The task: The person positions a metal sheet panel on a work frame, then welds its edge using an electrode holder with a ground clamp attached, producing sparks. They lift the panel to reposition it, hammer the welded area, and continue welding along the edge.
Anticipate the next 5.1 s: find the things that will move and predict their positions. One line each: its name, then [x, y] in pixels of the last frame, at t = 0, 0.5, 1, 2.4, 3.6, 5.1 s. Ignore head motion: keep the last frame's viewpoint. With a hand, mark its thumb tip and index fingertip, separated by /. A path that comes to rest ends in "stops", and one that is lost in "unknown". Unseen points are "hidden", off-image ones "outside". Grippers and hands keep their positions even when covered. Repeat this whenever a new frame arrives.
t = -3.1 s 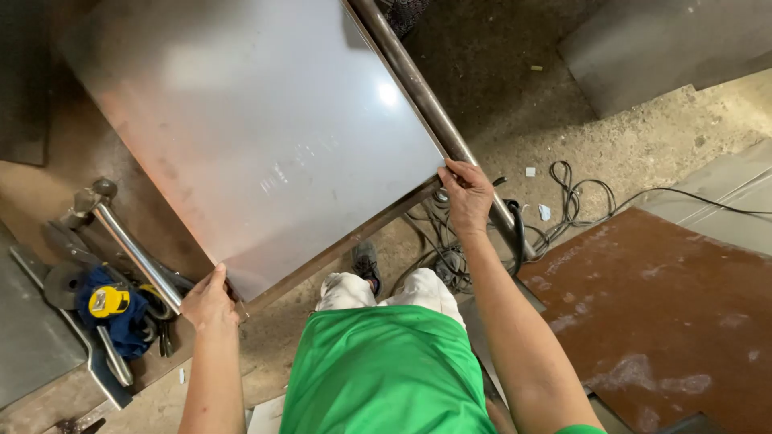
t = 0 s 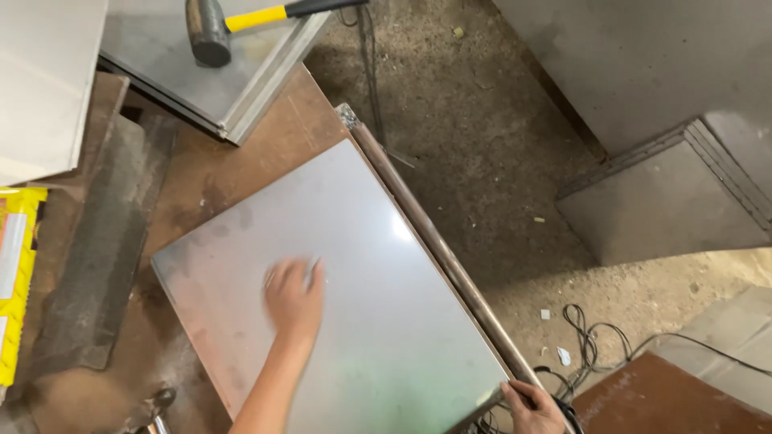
black electrode holder with welding rod: [568, 416] [568, 416] [568, 416] [568, 416] outside outside
left hand: [320, 265]/[307, 263] [363, 154]/[339, 145] [364, 162]/[337, 148] [362, 159]/[337, 143] [491, 388]/[440, 317] [479, 374]/[439, 301]

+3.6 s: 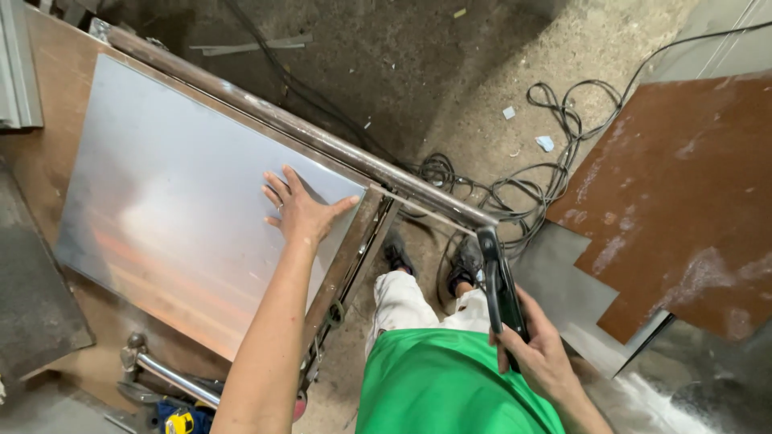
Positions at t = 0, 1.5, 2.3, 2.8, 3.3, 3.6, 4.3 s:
black electrode holder with welding rod: [502, 295] [431, 322] [434, 319] [432, 315] [420, 319] [417, 318] [414, 315]
right hand: [503, 331]/[505, 294] [426, 347]/[439, 326] [428, 340]/[441, 321] [425, 338]/[436, 317] [416, 345]/[434, 321] [412, 344]/[429, 319] [410, 341]/[425, 316]

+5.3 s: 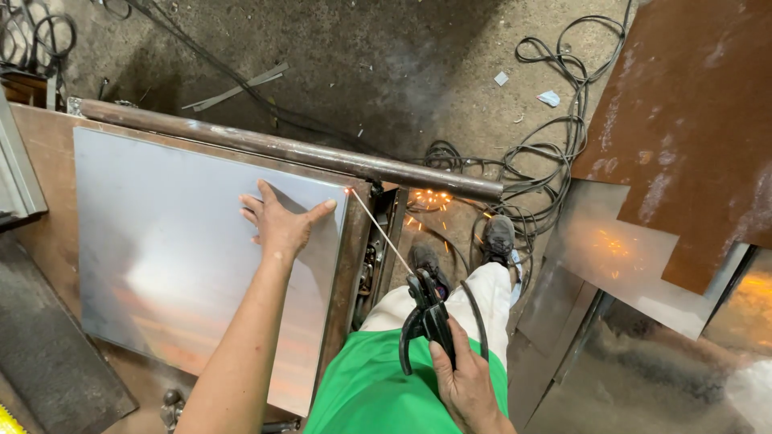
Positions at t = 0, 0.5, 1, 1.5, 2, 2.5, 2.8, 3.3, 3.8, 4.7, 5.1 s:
black electrode holder with welding rod: [432, 317] [447, 313] [486, 161] [479, 194] [454, 377] outside outside outside outside stops
left hand: [335, 206]/[256, 182] [335, 206]/[256, 183] [340, 218]/[280, 210] [346, 339]/[306, 326] [315, 399]/[288, 365] [314, 395]/[290, 365] [314, 399]/[280, 373] [310, 397]/[260, 381] [311, 398]/[269, 380] [309, 398]/[269, 381] [307, 403]/[265, 384]
right hand: [434, 346]/[449, 317] [449, 342]/[462, 315] [477, 174]/[473, 180] [477, 214]/[478, 214] [449, 396]/[452, 394] outside outside outside outside outside outside

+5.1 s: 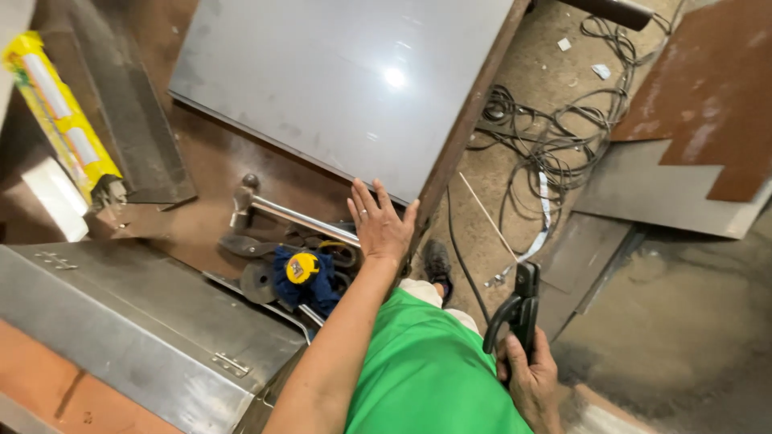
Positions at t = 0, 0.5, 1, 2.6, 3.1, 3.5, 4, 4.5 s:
black electrode holder with welding rod: [521, 313] [517, 315] [521, 309] hidden hidden hidden [527, 326] [507, 333]
steel ball-peen hammer: [291, 216] [293, 220] [304, 210] [307, 138] [297, 135] [335, 151] [391, 214] [404, 218]
left hand: [413, 203]/[370, 181] [280, 197]/[251, 211] [281, 164]/[287, 182] [316, 129]/[312, 149] [301, 116]/[306, 136] [352, 140]/[343, 147] [408, 215]/[386, 206] [416, 220]/[392, 207]

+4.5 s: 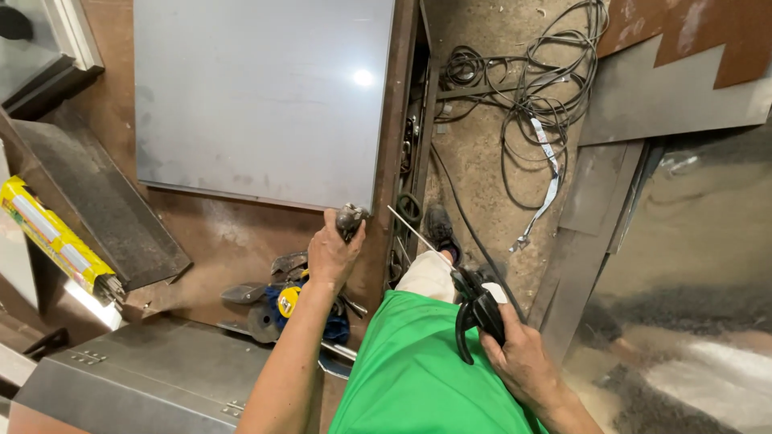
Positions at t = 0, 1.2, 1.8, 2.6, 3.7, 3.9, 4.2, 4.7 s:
black electrode holder with welding rod: [480, 309] [461, 309] [458, 308] [459, 309] [508, 280] [557, 249] [707, 94] outside
steel ball-peen hammer: [347, 225] [351, 223] [351, 222] [350, 222] [354, 222] [354, 220] [356, 222] [355, 186]
left hand: [363, 222]/[338, 217] [363, 220]/[337, 215] [364, 220]/[337, 216] [360, 220]/[337, 214] [367, 216]/[339, 220] [367, 216]/[340, 219] [368, 221]/[339, 220] [370, 178]/[345, 189]
right hand: [482, 333]/[493, 311] [465, 332]/[476, 312] [463, 332]/[474, 311] [464, 333]/[476, 312] [504, 303]/[519, 291] [541, 273]/[555, 272] [652, 124]/[652, 126] outside

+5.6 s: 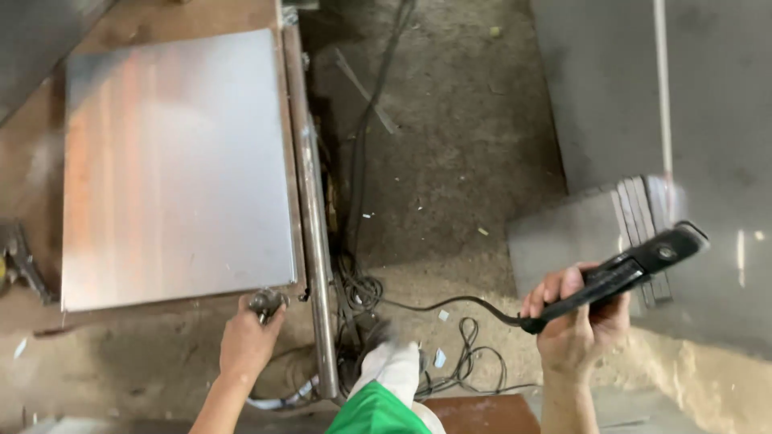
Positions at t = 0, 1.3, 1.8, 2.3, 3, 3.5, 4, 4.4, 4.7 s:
black electrode holder with welding rod: [615, 277] outside outside outside outside [370, 2] [369, 2] [370, 6] [374, 8]
steel ball-peen hammer: [265, 307] [265, 63] [260, 48] [262, 43] [263, 41] [262, 41] [262, 41] [266, 57] [263, 48]
left hand: [282, 301]/[257, 294] [278, 53]/[259, 71] [270, 37]/[258, 57] [272, 33]/[256, 51] [271, 32]/[256, 50] [271, 30]/[256, 49] [271, 31]/[256, 50] [278, 53]/[261, 59] [273, 38]/[257, 55]
right hand: [577, 274]/[586, 268] outside [396, 15]/outside [380, 15]/outside [376, 18]/outside [376, 21]/outside [375, 22]/outside [377, 23]/outside [378, 26]/outside

